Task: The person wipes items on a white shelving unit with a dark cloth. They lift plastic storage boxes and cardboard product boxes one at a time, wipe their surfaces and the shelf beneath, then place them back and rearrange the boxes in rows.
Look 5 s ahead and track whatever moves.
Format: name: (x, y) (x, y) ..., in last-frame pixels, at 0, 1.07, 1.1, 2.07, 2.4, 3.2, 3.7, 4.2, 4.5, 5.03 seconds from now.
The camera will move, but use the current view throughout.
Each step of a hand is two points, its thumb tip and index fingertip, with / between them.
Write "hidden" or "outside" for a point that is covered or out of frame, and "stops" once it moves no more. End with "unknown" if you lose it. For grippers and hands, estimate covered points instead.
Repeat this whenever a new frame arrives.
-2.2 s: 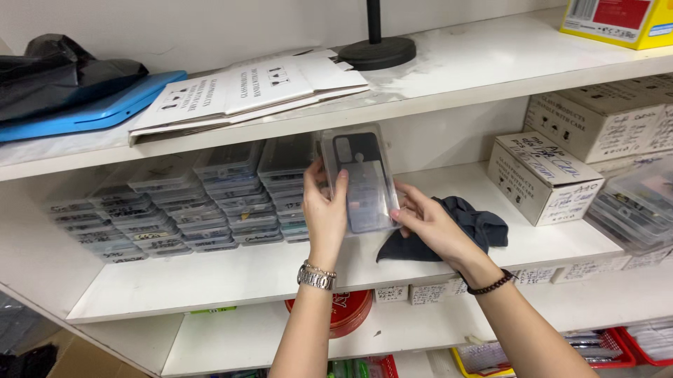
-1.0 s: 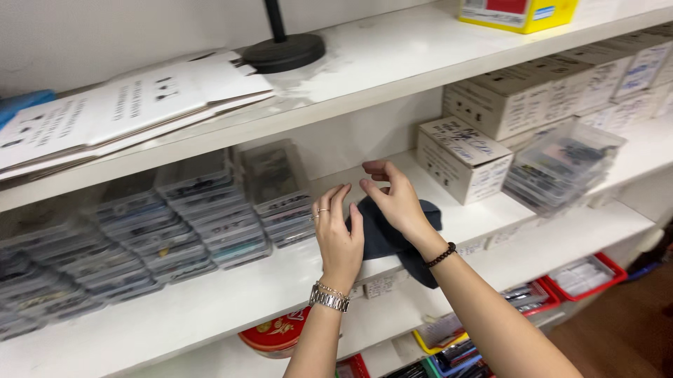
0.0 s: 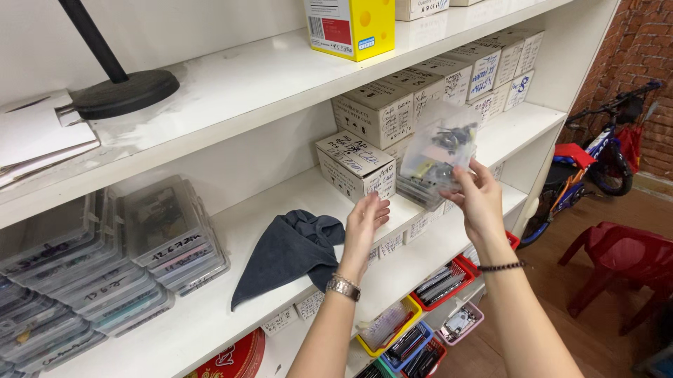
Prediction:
dark cloth: (289, 252) (272, 271) (272, 268) (268, 260) (288, 241) (315, 227) (305, 227) stops
clear plastic box of small parts: (442, 147) (272, 248) (275, 252) (262, 256) (269, 261) (250, 279) (158, 274) (45, 238) (51, 226) (38, 231)
left hand: (375, 195)/(382, 193) (250, 244)/(279, 229) (249, 243)/(287, 229) (249, 245)/(261, 234) (251, 245)/(269, 233) (259, 258)/(252, 250) (174, 293)/(148, 274) (73, 255)/(5, 243) (104, 255)/(30, 236) (262, 249)/(250, 228)
right hand: (456, 168)/(458, 158) (291, 272)/(276, 242) (283, 283)/(266, 253) (277, 276)/(268, 256) (291, 254)/(285, 234) (298, 233)/(290, 211) (246, 263)/(232, 237) (110, 192)/(118, 185) (115, 212)/(106, 181) (264, 210)/(261, 203)

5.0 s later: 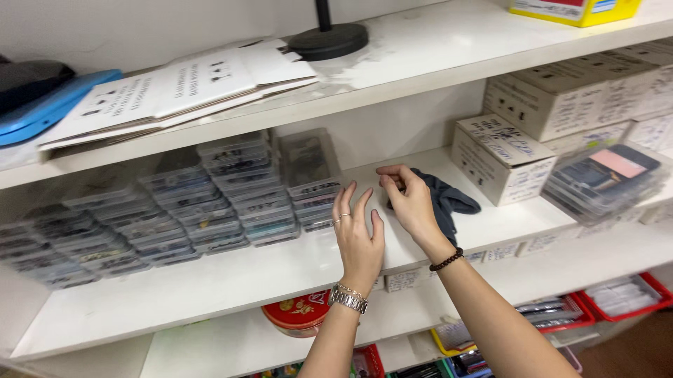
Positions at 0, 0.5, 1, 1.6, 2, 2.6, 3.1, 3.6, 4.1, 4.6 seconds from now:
dark cloth: (442, 200) (442, 200) (442, 200) (442, 200) (454, 200) (415, 247) (449, 194) (443, 208) (426, 227) (467, 197)
clear plastic box with pink-labelled phone part: (608, 171) (608, 171) (598, 174) (589, 204) (422, 231) (388, 221) (416, 241) (423, 255) (408, 211) (406, 213)
left hand: (375, 213)/(369, 191) (499, 212)/(500, 190) (516, 224)/(515, 206) (497, 195)/(504, 198) (398, 222)/(420, 220) (351, 208)/(385, 206) (403, 234)/(408, 234) (415, 252)/(419, 240) (380, 205)/(398, 201) (382, 205)/(398, 203)
right hand: (384, 178)/(381, 171) (572, 182)/(605, 175) (589, 192)/(623, 196) (585, 243)/(595, 225) (459, 205)/(460, 186) (405, 258)/(399, 218) (427, 188)/(430, 158) (411, 190)/(413, 181) (412, 256)/(410, 228) (461, 213)/(474, 190)

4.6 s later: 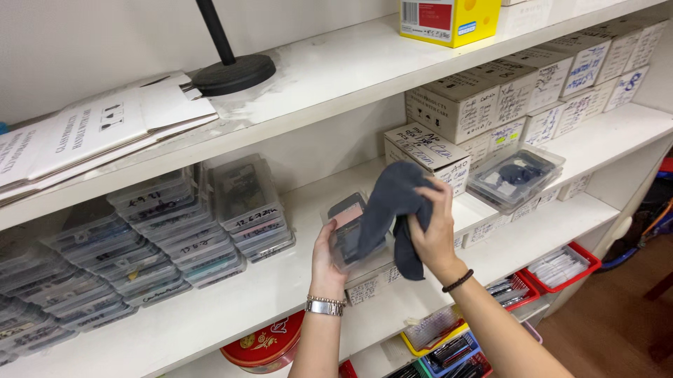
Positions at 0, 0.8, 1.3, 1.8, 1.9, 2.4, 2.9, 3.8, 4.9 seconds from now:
dark cloth: (397, 205) (379, 220) stops
clear plastic box with pink-labelled phone part: (352, 226) (258, 178) (244, 184) (239, 183) (239, 183) (251, 195) (329, 222) (334, 224) (334, 232)
clear plastic box with handwritten label: (245, 192) (245, 192) (245, 192) (245, 192) (240, 203) (250, 212) (338, 235) (342, 237) (342, 245)
left hand: (332, 219)/(348, 215) (295, 242)/(252, 220) (296, 248)/(257, 217) (280, 242)/(245, 222) (267, 231)/(245, 227) (257, 223)/(252, 219) (283, 242)/(302, 232) (290, 242)/(310, 234) (287, 248)/(306, 235)
right hand: (404, 217)/(411, 194) (287, 167)/(293, 161) (272, 169)/(277, 164) (270, 178)/(277, 178) (267, 180)/(277, 178) (310, 173)/(305, 175) (390, 193)/(370, 192) (388, 199)/(371, 200) (388, 196)/(376, 195)

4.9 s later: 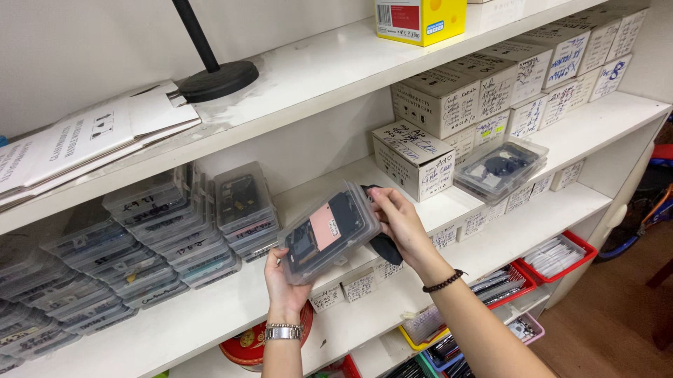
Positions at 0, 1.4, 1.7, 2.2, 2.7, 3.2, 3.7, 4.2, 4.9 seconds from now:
dark cloth: (383, 239) (383, 239) (383, 239) (383, 239) (383, 239) (383, 239) (383, 239) (373, 198) (361, 190)
clear plastic box with pink-labelled phone part: (326, 230) (239, 183) (238, 184) (228, 181) stops
clear plastic box with black round coil part: (501, 165) (501, 165) (501, 165) (501, 165) (498, 168) (513, 172) (388, 225) (339, 247) (342, 240)
clear plastic box with handwritten label: (332, 242) (246, 199) (244, 200) (235, 200) stops
left hand: (283, 248)/(302, 235) (239, 227)/(225, 226) (287, 235)/(247, 210) (339, 220)/(324, 194) (459, 196)/(457, 187) (440, 188)/(450, 190) (370, 218)/(385, 214) (324, 238)/(334, 234) (302, 226)/(331, 219)
right hand: (379, 193)/(368, 193) (264, 165)/(267, 163) (264, 166)/(267, 163) (324, 172)/(318, 168) (493, 180)/(539, 174) (517, 199)/(526, 191) (433, 211)/(419, 204) (381, 195)/(382, 175) (366, 204)/(365, 175)

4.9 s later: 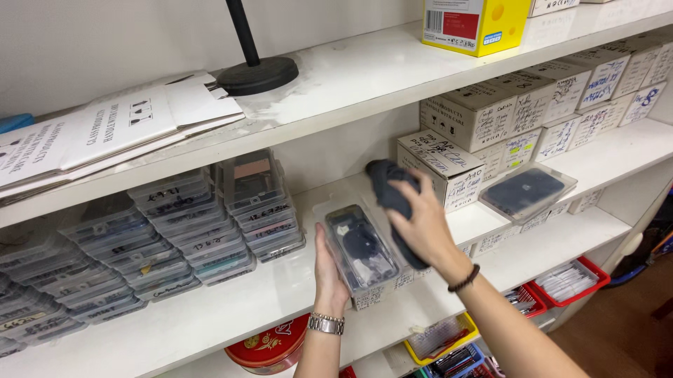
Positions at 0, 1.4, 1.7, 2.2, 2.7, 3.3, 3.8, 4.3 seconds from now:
dark cloth: (394, 200) (377, 226) stops
clear plastic box with black round coil part: (359, 247) (320, 223) (269, 175) (250, 174) stops
clear plastic box with blue iPhone back: (526, 190) (526, 190) (526, 190) (526, 190) (526, 190) (525, 198) (425, 238) (346, 262)
left hand: (317, 228)/(345, 224) (303, 203)/(285, 189) (254, 221)/(230, 202) (283, 236)/(252, 211) (375, 229)/(357, 203) (438, 239)/(435, 229) (392, 236)/(405, 227) (322, 255)/(331, 245)
right hand: (386, 213)/(387, 182) (351, 229)/(347, 193) (296, 163)/(298, 158) (264, 182)/(277, 152) (397, 190)/(388, 190) (524, 213)/(523, 215) (461, 259)/(443, 248) (382, 230)/(383, 212)

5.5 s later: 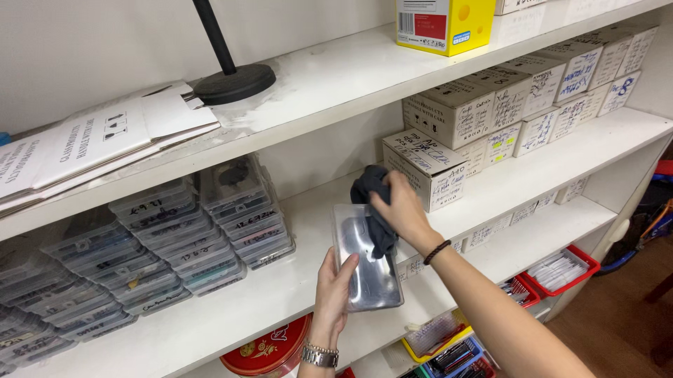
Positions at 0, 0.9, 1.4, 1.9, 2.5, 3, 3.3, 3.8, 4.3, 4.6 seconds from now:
dark cloth: (374, 202) (364, 224) (402, 224) (371, 242) (367, 240) (338, 236) (338, 236) (361, 265) (331, 224) (335, 202)
clear plastic box with blue iPhone back: (366, 257) (341, 239) (349, 218) (346, 236) (323, 229) (240, 175) (232, 175) hidden hidden hidden
left hand: (355, 257)/(350, 244) (329, 241)/(326, 227) (343, 222)/(342, 222) (319, 235)/(341, 226) (318, 228)/(286, 214) (257, 215)/(227, 194) (261, 211)/(221, 185) (332, 242)/(321, 227) (330, 251)/(319, 240) (332, 253)/(319, 243)
right hand: (369, 198)/(384, 186) (356, 204)/(369, 193) (379, 239)/(391, 219) (342, 261)/(339, 231) (357, 215)/(357, 193) (260, 158)/(266, 147) (253, 158)/(256, 145) (339, 288)/(329, 253) (322, 242)/(311, 218) (319, 226)/(311, 205)

